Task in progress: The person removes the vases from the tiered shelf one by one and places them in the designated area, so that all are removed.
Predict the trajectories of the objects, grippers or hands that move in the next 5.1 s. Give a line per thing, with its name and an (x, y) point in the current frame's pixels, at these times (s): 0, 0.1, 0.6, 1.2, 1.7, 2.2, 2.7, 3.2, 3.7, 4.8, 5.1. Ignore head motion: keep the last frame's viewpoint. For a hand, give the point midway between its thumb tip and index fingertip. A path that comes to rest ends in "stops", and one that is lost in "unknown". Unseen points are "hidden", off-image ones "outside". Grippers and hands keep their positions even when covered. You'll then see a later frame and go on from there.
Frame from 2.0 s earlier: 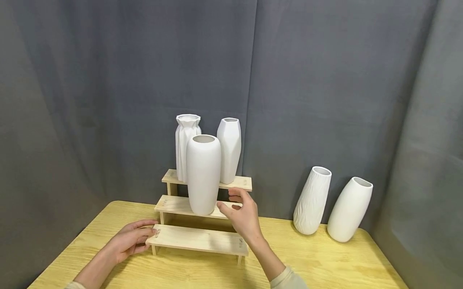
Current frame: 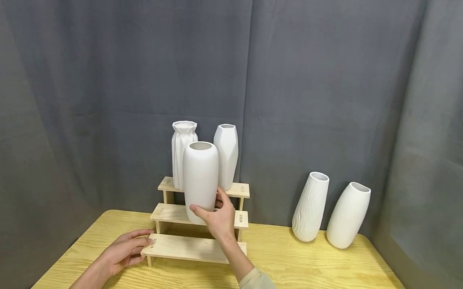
smooth rounded white vase: (200, 182) (201, 182) (201, 182) (206, 177) (213, 174) (219, 170) (229, 166) (234, 164) (244, 162) (267, 162) (271, 166)
right hand: (206, 192) (206, 192) (206, 192) (211, 187) (215, 185) (221, 183) (230, 179) (234, 178) (244, 175) (265, 176) (268, 177)

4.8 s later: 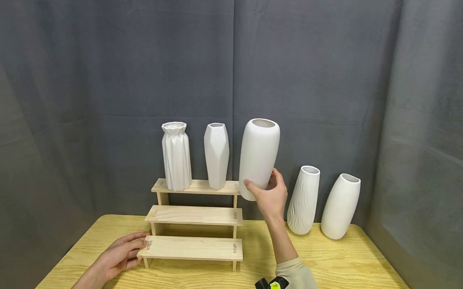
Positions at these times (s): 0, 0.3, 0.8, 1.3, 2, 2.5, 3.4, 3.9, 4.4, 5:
smooth rounded white vase: (258, 159) (262, 162) (270, 162) (275, 169) (272, 186) (270, 193) (267, 198) stops
right hand: (257, 172) (260, 174) (266, 174) (272, 180) (270, 194) (269, 201) (266, 206) (268, 203) (269, 195) (274, 182)

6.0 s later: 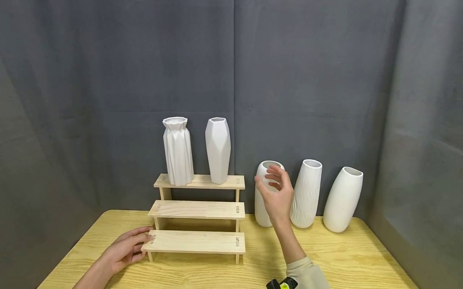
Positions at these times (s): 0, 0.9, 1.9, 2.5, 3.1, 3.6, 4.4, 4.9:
right hand: (262, 170) (250, 170) (240, 169) (228, 159) (224, 159) (223, 160) stops

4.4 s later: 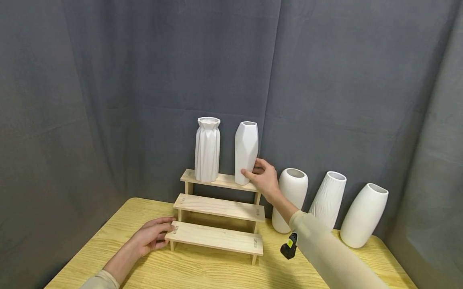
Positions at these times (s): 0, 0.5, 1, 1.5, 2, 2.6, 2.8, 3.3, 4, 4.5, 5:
faceted white vase: (246, 153) (246, 153) (245, 154) (245, 156) (246, 163) (247, 178) (249, 187) (255, 199) (268, 209) (281, 215) (298, 218)
right hand: (246, 164) (246, 164) (245, 165) (246, 168) (247, 175) (247, 192) (249, 199) (255, 210) (267, 220) (279, 224) (292, 226)

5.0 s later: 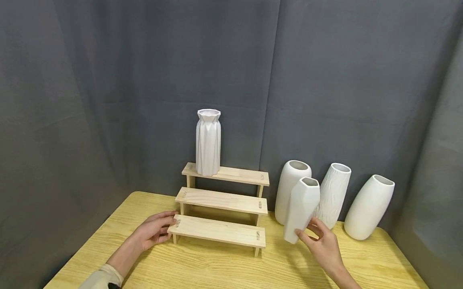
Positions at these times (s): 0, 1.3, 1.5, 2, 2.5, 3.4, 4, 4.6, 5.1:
faceted white vase: (301, 210) (329, 221) stops
right hand: (295, 218) (325, 228) (326, 229) (327, 228) (327, 231) (322, 241) (310, 236) (298, 229) (283, 221)

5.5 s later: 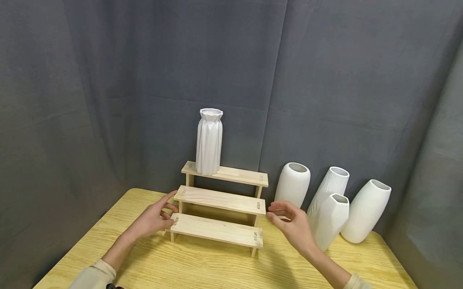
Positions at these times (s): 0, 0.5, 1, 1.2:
right hand: (267, 206) (263, 180) (257, 168) (251, 165)

